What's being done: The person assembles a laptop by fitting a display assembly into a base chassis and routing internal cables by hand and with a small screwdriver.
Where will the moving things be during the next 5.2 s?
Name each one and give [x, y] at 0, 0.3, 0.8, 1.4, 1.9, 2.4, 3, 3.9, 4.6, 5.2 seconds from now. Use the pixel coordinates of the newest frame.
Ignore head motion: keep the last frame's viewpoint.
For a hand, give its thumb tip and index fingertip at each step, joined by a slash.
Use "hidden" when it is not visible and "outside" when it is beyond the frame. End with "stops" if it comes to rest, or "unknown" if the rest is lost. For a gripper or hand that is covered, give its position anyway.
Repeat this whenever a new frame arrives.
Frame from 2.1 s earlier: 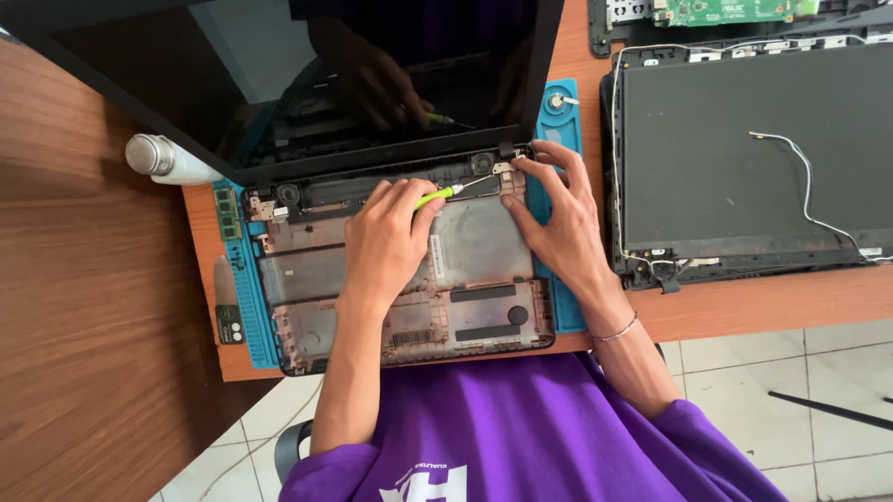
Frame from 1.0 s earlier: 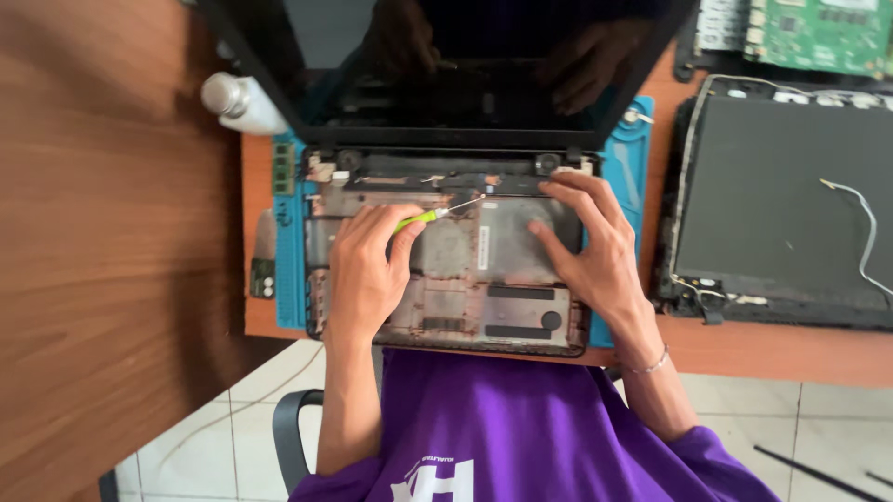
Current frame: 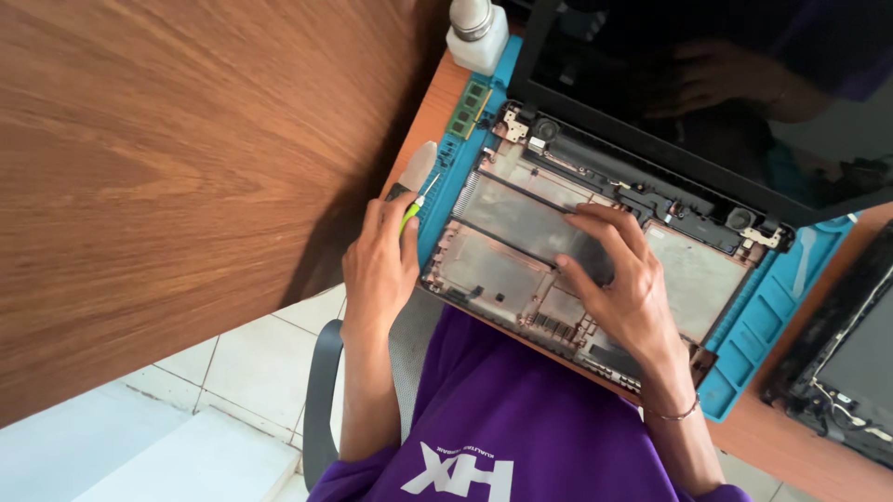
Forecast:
small green screwdriver: [414, 209] [417, 205] [417, 210] [419, 200] [525, 211] [629, 244] [749, 263] hidden hidden hidden
left hand: [414, 220]/[412, 198] [415, 225]/[424, 181] [415, 214]/[427, 166] [417, 213]/[424, 158] [523, 219]/[534, 197] [615, 251]/[634, 234] [738, 264]/[740, 260] [778, 275]/[774, 271] [776, 286]/[792, 283] [761, 285]/[782, 280]
right hand: [558, 260]/[571, 216] [555, 256]/[569, 215] [558, 252]/[573, 215] [567, 252]/[583, 213] [615, 266]/[643, 230] [692, 307]/[726, 288] [733, 304]/[803, 280] [733, 303]/[793, 276] [730, 308]/[779, 288] [735, 308]/[786, 284]

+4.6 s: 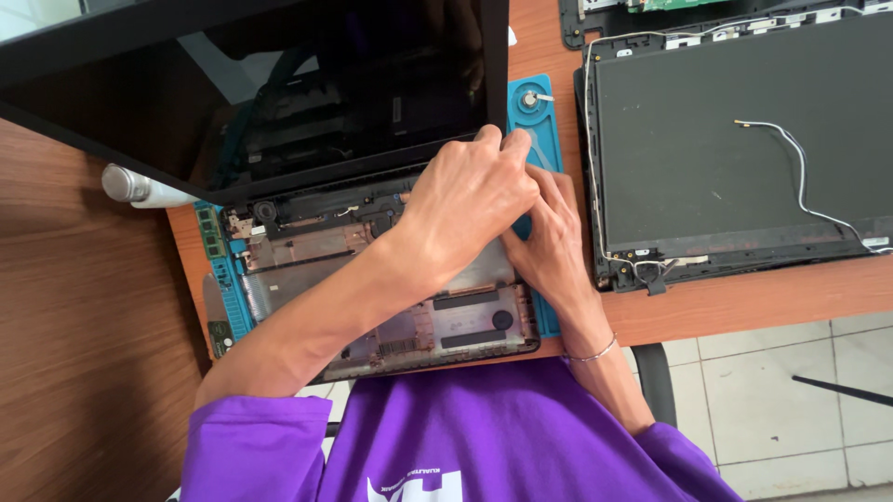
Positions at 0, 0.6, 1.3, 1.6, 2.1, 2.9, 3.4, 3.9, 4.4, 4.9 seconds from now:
left hand: [486, 191]/[493, 179] [482, 198]/[489, 181] [487, 199]/[494, 188] [509, 196]/[514, 194] [509, 199]/[516, 194] [510, 191]/[515, 191] [498, 198]/[502, 179] [501, 193]/[502, 194] [496, 186]/[500, 187] [496, 182]/[502, 165]

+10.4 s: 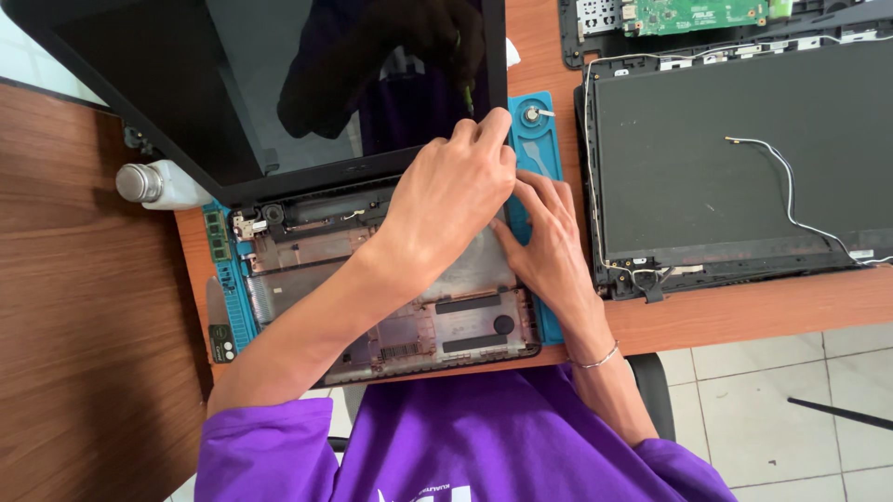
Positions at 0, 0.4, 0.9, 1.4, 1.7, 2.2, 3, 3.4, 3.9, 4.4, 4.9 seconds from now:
small green screwdriver: hidden hidden [461, 182] [391, 217] [370, 249] [330, 289] [298, 303] [302, 297] [301, 298] [305, 292] [325, 239]
left hand: [472, 175]/[476, 165] [469, 172]/[472, 165] [461, 184]/[448, 173] [390, 222]/[378, 213] [371, 251]/[360, 244] [327, 294]/[316, 290] [296, 306]/[287, 303] [302, 298]/[295, 294] [305, 296]/[298, 293] [307, 294]/[299, 291] [319, 244]/[314, 240]
right hand: [494, 223]/[503, 178] [494, 223]/[503, 178] [495, 224]/[500, 170] [495, 225]/[498, 172] [489, 224]/[491, 171] [476, 228]/[478, 174] [477, 228]/[478, 179] stops

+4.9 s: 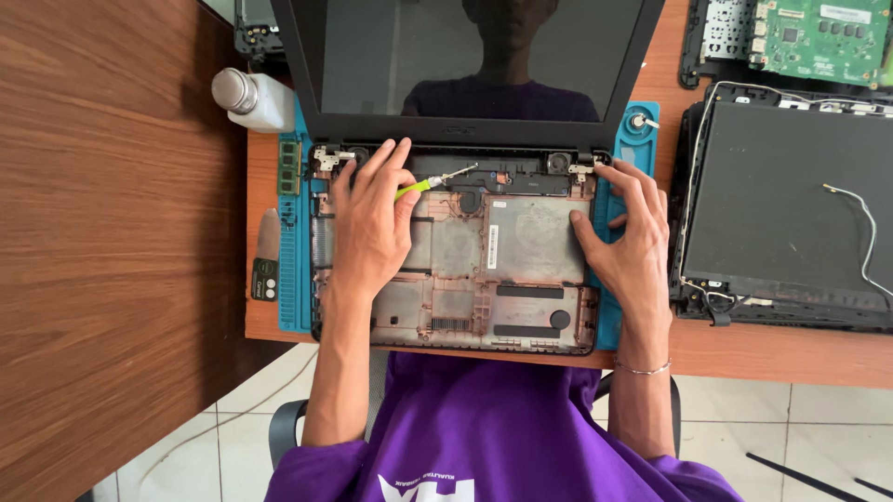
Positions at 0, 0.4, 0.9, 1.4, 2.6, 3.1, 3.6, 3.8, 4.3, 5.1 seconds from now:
small green screwdriver: [424, 184] [422, 177] [422, 179] [421, 179] [403, 200] [332, 267] [244, 320] [244, 316] [245, 301] [245, 317]
left hand: [417, 186]/[412, 182] [414, 181]/[409, 145] [415, 182]/[412, 180] [414, 183]/[411, 183] [395, 205]/[391, 200] [328, 274]/[326, 266] [242, 330]/[236, 317] [245, 329]/[239, 314] [252, 331]/[241, 300] [247, 338]/[239, 309]
right hand: [576, 215]/[597, 167] [577, 216]/[600, 169] [576, 217]/[601, 164] [575, 218]/[594, 163] [526, 224]/[541, 162] [471, 258]/[465, 195] [342, 311]/[312, 261] [320, 309]/[289, 268] [291, 309]/[257, 272] [279, 308]/[256, 267]

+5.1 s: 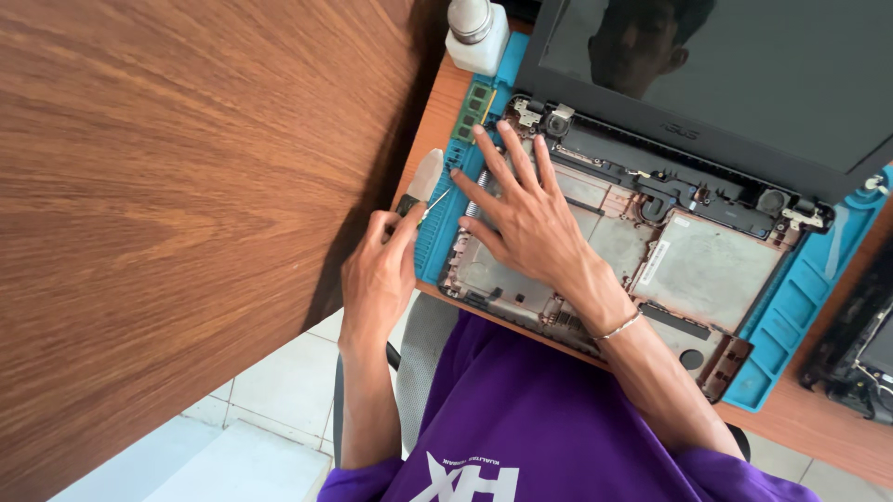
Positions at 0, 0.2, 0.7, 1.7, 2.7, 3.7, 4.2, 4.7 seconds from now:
small green screwdriver: [423, 216] [416, 221] [457, 231] [538, 90] [534, 80] [512, 78] [522, 76] [532, 80]
open laptop (display and empty base chassis): [670, 156] [670, 156] [670, 156] [653, 170] stops
left hand: [413, 236]/[423, 206] [409, 237]/[414, 209] [462, 231]/[456, 216] [565, 76]/[565, 58] [557, 70]/[567, 50] [540, 70]/[551, 44] [555, 93]/[564, 41] [561, 97]/[572, 48]
right hand: [459, 224]/[456, 175] [462, 226]/[461, 174] [621, 256]/[629, 214] [868, 224]/[889, 189] [846, 227]/outside [842, 225]/outside [871, 210]/outside [871, 219]/outside

